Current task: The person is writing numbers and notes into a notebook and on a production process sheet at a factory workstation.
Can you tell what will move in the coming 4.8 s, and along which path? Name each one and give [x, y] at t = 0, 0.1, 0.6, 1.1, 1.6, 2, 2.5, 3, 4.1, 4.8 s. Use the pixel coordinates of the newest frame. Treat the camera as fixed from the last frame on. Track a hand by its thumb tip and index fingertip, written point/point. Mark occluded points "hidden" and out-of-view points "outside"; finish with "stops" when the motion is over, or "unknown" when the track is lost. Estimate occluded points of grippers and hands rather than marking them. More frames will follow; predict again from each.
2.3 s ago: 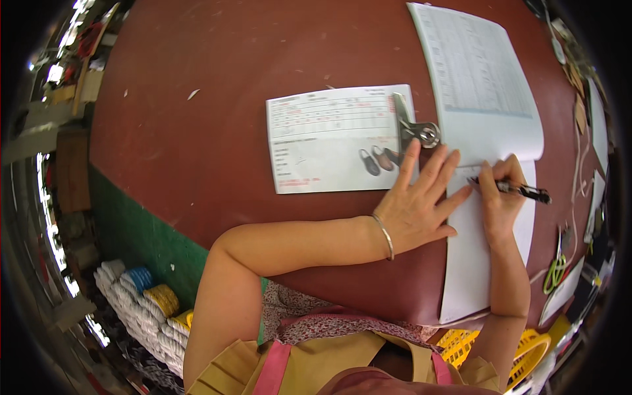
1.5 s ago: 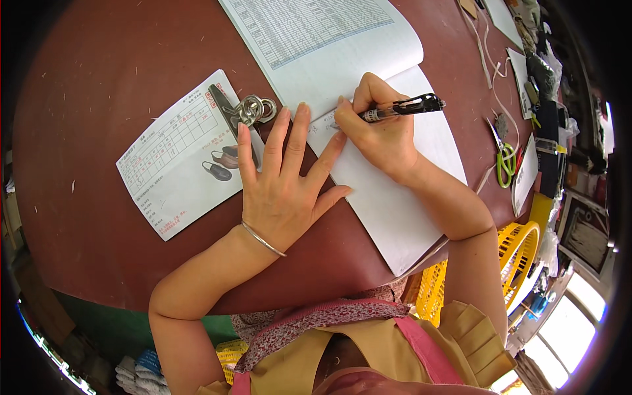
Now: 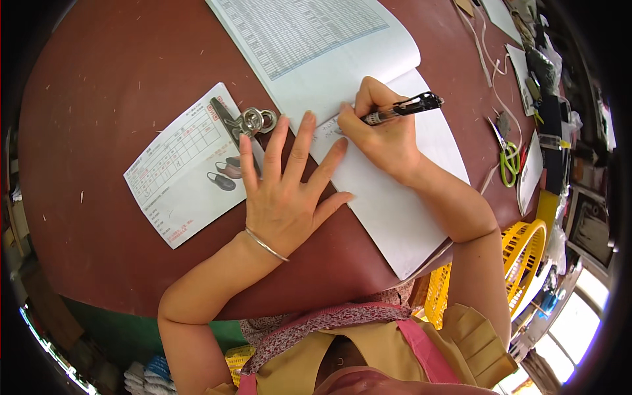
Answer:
black gel pen: [395, 111] [396, 112] [395, 111] [397, 110] [399, 110] [399, 109] [399, 92] [408, 96] [404, 105] [406, 105]
right hand: [342, 109]/[369, 120] [343, 110]/[371, 121] [342, 108]/[371, 121] [346, 107]/[369, 119] [350, 108]/[373, 120] [348, 104]/[372, 117] [361, 91]/[391, 98] [361, 90]/[392, 104] [355, 98]/[380, 110] [356, 96]/[382, 111]

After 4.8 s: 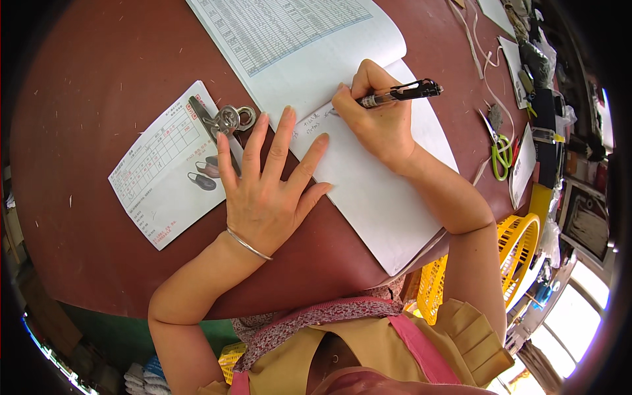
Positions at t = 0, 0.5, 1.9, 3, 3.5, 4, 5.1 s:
black gel pen: [390, 97] [392, 96] [398, 243] [383, 310] [368, 293] [368, 290] [358, 307]
right hand: [337, 89]/[364, 104] [342, 91]/[367, 104] [344, 294]/[361, 273] [347, 338]/[361, 315] [393, 296]/[372, 273] [389, 290]/[372, 266] [368, 328]/[362, 305]

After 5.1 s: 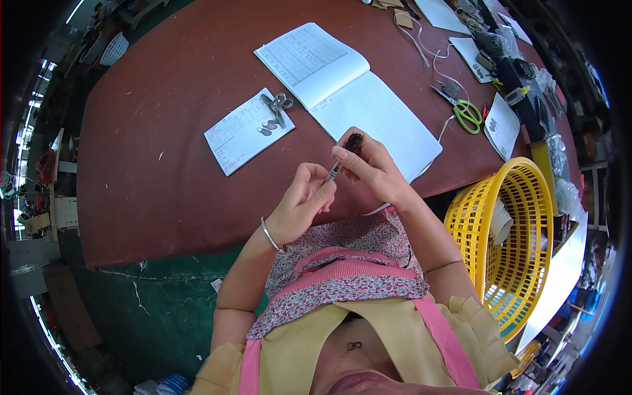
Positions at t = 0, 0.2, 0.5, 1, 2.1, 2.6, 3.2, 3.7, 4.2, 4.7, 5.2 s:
black gel pen: [340, 163] [339, 162] [348, 153] [372, 132] hidden [367, 142] [365, 140] [372, 141] [342, 170] [337, 178] [334, 176]
pen ink refill: hidden hidden hidden [340, 169] [333, 348] [329, 340] [326, 328] [326, 177] hidden hidden hidden
left hand: [325, 181]/[335, 178] [325, 180]/[332, 180] [321, 180]/[333, 188] [325, 182]/[339, 191] [336, 301]/[332, 306] [334, 291]/[327, 295] [329, 281]/[321, 284] [306, 190]/[316, 192] [317, 191]/[325, 182] [322, 197]/[311, 152] [334, 191]/[319, 160]
right hand: [337, 150]/[340, 156] [333, 155]/[337, 156] [344, 142]/[346, 146] [375, 114]/[370, 124] unknown

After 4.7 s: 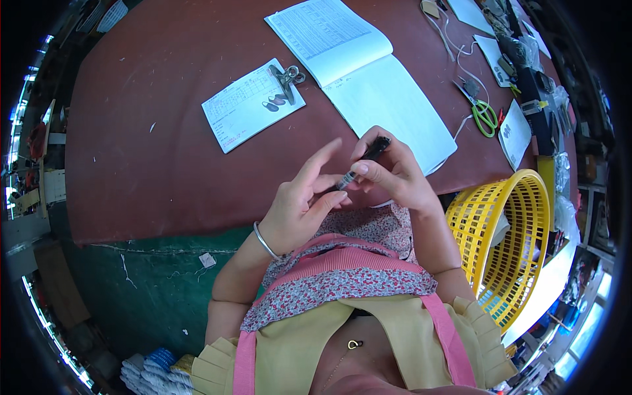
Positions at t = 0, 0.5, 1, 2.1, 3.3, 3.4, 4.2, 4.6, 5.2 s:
black gel pen: [355, 171] [351, 167] [350, 162] [353, 153] [355, 133] [360, 135] [389, 142] [387, 143] [372, 137]
left hand: [335, 189]/[328, 137] [349, 184]/[334, 146] [335, 182]/[340, 151] [335, 174]/[329, 165] [347, 170]/[355, 177] [347, 171]/[355, 177] [368, 171]/[364, 171] [361, 169]/[358, 164] [346, 165]/[355, 168]
right hand: [357, 162]/[358, 156] [352, 150]/[357, 152] [347, 147]/[349, 153] [346, 151]/[346, 154] [356, 146]/[341, 140] [358, 147]/[342, 141] [375, 145]/[378, 149] [370, 146]/[374, 152] [356, 138]/[358, 149]

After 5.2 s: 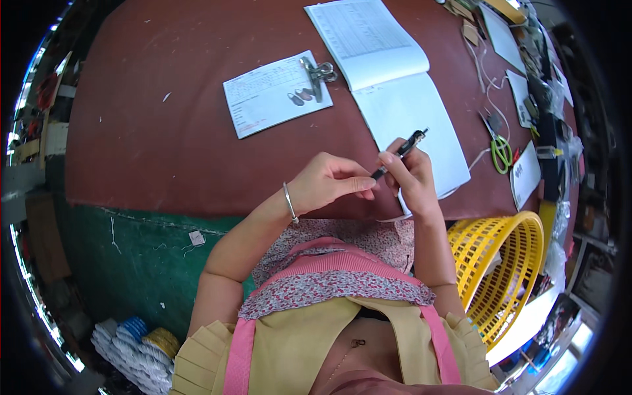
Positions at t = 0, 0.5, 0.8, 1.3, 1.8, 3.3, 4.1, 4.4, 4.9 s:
black gel pen: [398, 155] [394, 157] [393, 153] [394, 165] [396, 164] [444, 116] [403, 82] [398, 79] [405, 71]
left hand: [366, 177]/[373, 181] [368, 184]/[372, 182] [372, 186]/[368, 180] [371, 192]/[367, 186] [374, 187]/[375, 182] [377, 128]/[371, 107] [377, 134]/[370, 111] [376, 135]/[367, 113] [372, 135]/[364, 112]
right hand: [382, 154]/[381, 164] [379, 154]/[376, 165] [400, 142]/[378, 146] [422, 133]/[397, 121] [414, 148]/[392, 142] [441, 99]/[427, 100] [375, 74]/[389, 85] [368, 75]/[385, 84] [373, 69]/[391, 81]

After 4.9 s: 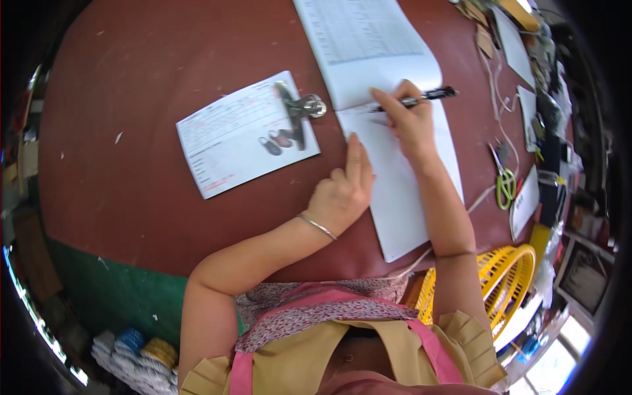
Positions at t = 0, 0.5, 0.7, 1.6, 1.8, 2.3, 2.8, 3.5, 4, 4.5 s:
black gel pen: [415, 100] [403, 118] [400, 119] [401, 118] [400, 117] [405, 119] [409, 120] [401, 125] [401, 124] [406, 131]
right hand: [372, 94]/[394, 110] [365, 110]/[383, 125] stops

